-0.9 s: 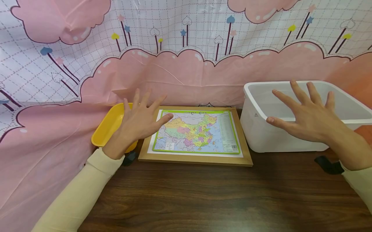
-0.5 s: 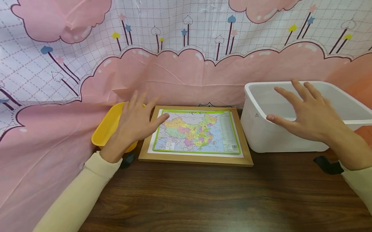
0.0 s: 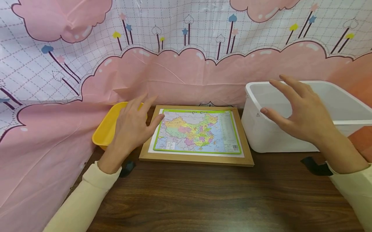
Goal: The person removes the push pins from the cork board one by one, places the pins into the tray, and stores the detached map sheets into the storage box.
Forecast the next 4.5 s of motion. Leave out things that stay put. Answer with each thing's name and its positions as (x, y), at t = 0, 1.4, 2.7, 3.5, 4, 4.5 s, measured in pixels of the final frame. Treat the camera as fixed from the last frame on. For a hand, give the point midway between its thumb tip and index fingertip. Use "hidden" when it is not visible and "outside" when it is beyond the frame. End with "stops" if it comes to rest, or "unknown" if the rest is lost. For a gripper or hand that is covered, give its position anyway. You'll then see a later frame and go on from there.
left hand: (163, 107) (178, 119) (181, 117) (191, 101) (202, 94) (209, 90)
right hand: (267, 97) (220, 156) (228, 159) (231, 159) stops

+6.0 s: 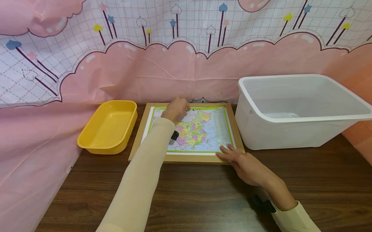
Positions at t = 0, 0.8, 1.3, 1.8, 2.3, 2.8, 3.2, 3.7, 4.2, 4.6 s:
small metal push pin: (187, 110) (187, 108) (188, 108) (189, 107) (189, 107) (189, 106) (193, 99) (196, 88) (196, 83) (191, 85)
left hand: (190, 112) (189, 110) (189, 111) (189, 111) (188, 111) (189, 110) (191, 101) (196, 89) (196, 84) (192, 86)

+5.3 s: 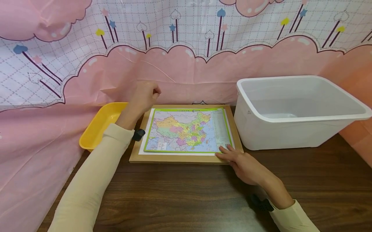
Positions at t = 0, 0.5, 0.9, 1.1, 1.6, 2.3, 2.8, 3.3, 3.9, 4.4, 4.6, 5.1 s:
small metal push pin: (160, 93) (134, 100) (119, 105) (113, 110) (114, 115) hidden hidden hidden hidden hidden hidden hidden
left hand: (163, 93) (137, 100) (123, 106) (117, 109) (118, 115) (123, 117) (125, 114) (135, 105) (152, 104) (180, 100) (190, 100) (210, 99)

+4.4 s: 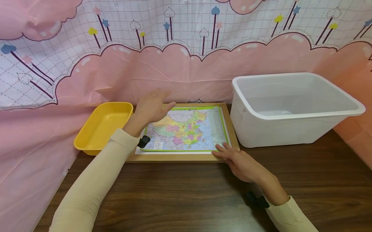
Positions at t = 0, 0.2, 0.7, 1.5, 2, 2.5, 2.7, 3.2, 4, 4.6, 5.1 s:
left hand: (175, 99) (186, 98) (206, 97) (199, 109) (197, 114) unknown

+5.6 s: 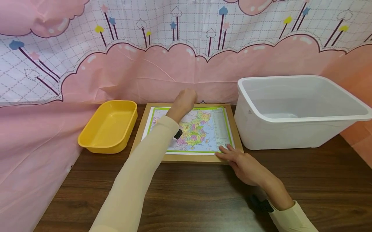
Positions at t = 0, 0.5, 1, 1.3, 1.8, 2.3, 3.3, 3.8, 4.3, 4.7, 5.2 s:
small metal push pin: (196, 102) (194, 96) (179, 97) (165, 98) (143, 103) (125, 107) hidden hidden hidden hidden hidden
left hand: (194, 104) (195, 97) (180, 97) (166, 98) (147, 102) (128, 107) (124, 110) (126, 107) (136, 100) unknown

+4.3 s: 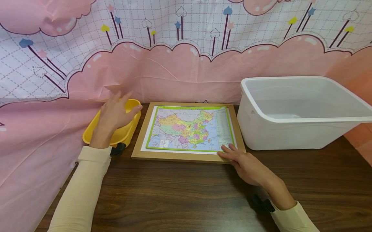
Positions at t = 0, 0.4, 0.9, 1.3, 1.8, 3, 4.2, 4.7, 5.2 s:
right hand: (226, 156) (226, 157) (226, 156) (224, 157) (212, 150) (216, 111) (280, 115) (292, 115) (293, 117)

